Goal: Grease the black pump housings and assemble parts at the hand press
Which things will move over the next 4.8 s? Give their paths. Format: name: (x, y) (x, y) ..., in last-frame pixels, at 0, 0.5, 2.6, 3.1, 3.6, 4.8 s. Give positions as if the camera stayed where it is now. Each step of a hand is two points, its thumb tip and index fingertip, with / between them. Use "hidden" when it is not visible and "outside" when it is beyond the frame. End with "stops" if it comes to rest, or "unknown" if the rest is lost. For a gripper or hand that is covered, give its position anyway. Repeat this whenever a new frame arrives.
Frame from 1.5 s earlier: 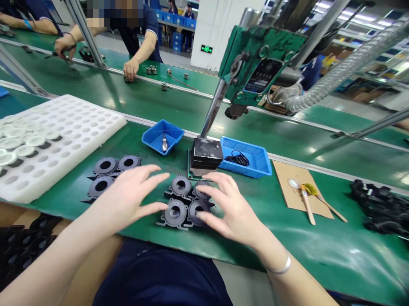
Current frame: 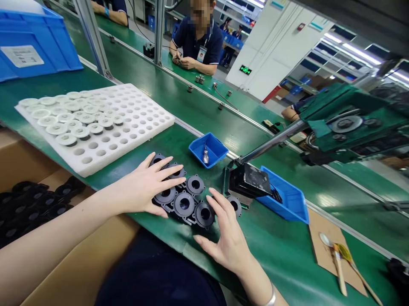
black twin-chamber pump housing: (151, 173) (149, 173) (137, 157) stops
black twin-chamber pump housing: (169, 185) (168, 186) (155, 167) stops
black twin-chamber pump housing: (189, 196) (187, 197) (172, 175) stops
black twin-chamber pump housing: (216, 212) (205, 213) hidden hidden (191, 189) (191, 189)
black twin-chamber pump housing: hidden hidden hidden (55, 175) (42, 202) (254, 241)
right hand: (197, 231)/(209, 197) (199, 223)/(203, 195) unknown

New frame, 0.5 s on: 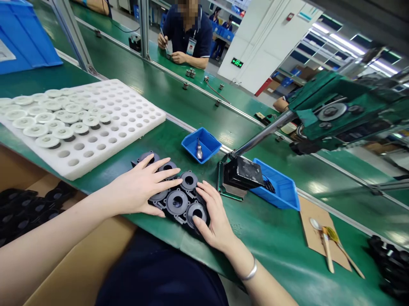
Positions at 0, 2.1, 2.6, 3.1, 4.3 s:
black twin-chamber pump housing: (142, 172) (128, 156) stops
black twin-chamber pump housing: (162, 184) (147, 165) stops
black twin-chamber pump housing: (182, 194) (166, 173) stops
black twin-chamber pump housing: (200, 208) hidden hidden (186, 185) (186, 185)
black twin-chamber pump housing: hidden hidden (43, 179) (26, 209) (249, 232)

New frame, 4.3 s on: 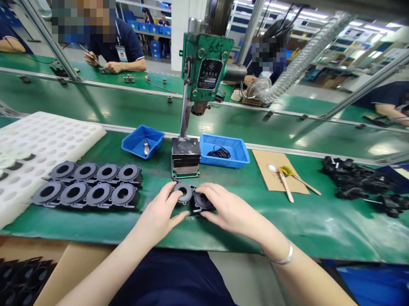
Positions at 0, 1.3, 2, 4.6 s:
black twin-chamber pump housing: (54, 184) (54, 184) (61, 181) (91, 187)
black twin-chamber pump housing: (79, 184) (79, 184) (82, 181) (115, 193)
black twin-chamber pump housing: (102, 185) (102, 185) (106, 182) (140, 195)
black twin-chamber pump housing: (126, 186) (126, 186) (136, 182) (162, 197)
black twin-chamber pump housing: (193, 197) (186, 200) (154, 184) (182, 196)
bunch of black rubber O-rings: (219, 153) (219, 153) (219, 153) (225, 142)
left hand: (184, 209)/(184, 195) (145, 216)/(143, 184) (82, 205)/(89, 167) (145, 220)/(141, 179)
right hand: (206, 211)/(198, 192) (184, 219)/(182, 187) (143, 204)/(140, 179) (223, 141)/(226, 143)

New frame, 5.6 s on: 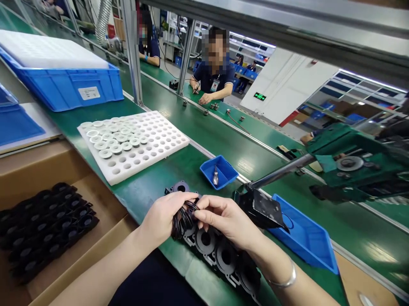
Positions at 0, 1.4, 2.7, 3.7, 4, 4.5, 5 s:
bunch of black rubber O-rings: (183, 218) (157, 226) (168, 232) (173, 238) (173, 241) (173, 241) (193, 240)
left hand: (190, 208)/(197, 197) (168, 207)/(183, 195) (175, 211)/(190, 195) (185, 217)/(198, 209) (180, 217)/(196, 210) (185, 220)/(195, 212) (201, 227)/(209, 212)
right hand: (194, 216)/(198, 218) (191, 188)/(187, 185) (201, 196)/(206, 204) (207, 203)/(204, 201) (213, 213)/(207, 213) (208, 220)/(198, 214) (210, 239)/(212, 240)

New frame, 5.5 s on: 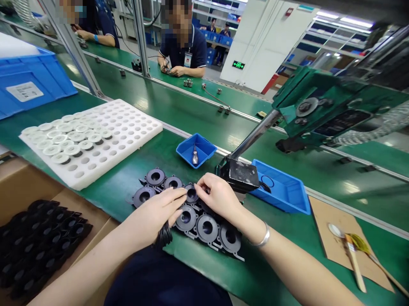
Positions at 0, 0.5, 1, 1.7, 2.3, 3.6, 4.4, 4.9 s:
bunch of black rubber O-rings: (164, 235) (166, 234) (173, 231) (184, 227) (196, 250) (191, 244) (203, 237) (204, 250)
left hand: (178, 208)/(188, 196) (177, 211)/(193, 204) unknown
right hand: (197, 186)/(199, 191) (198, 191)/(193, 186) (210, 199)/(203, 201) (191, 231)/(197, 232) (217, 246)/(221, 242) (230, 212)/(222, 212) (216, 240)/(222, 241) (237, 205)/(242, 214)

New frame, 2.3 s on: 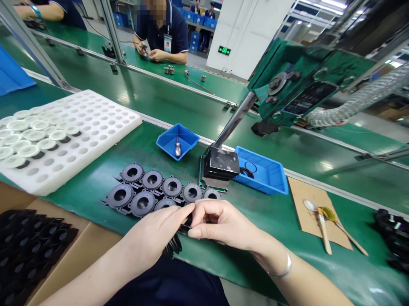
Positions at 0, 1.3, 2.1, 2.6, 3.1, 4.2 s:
bunch of black rubber O-rings: (173, 241) (172, 235) (181, 228) (182, 240) (190, 243) (191, 228)
left hand: (178, 227)/(194, 206) (168, 213)/(193, 203) (188, 212)/(198, 202) (193, 214)/(206, 201) (196, 218)/(213, 210) (195, 208)/(206, 202)
right hand: (190, 235)/(197, 231) (210, 199)/(203, 201) (190, 230)/(198, 230) (218, 192)/(223, 200) (222, 195)/(211, 188) (227, 206)/(220, 199)

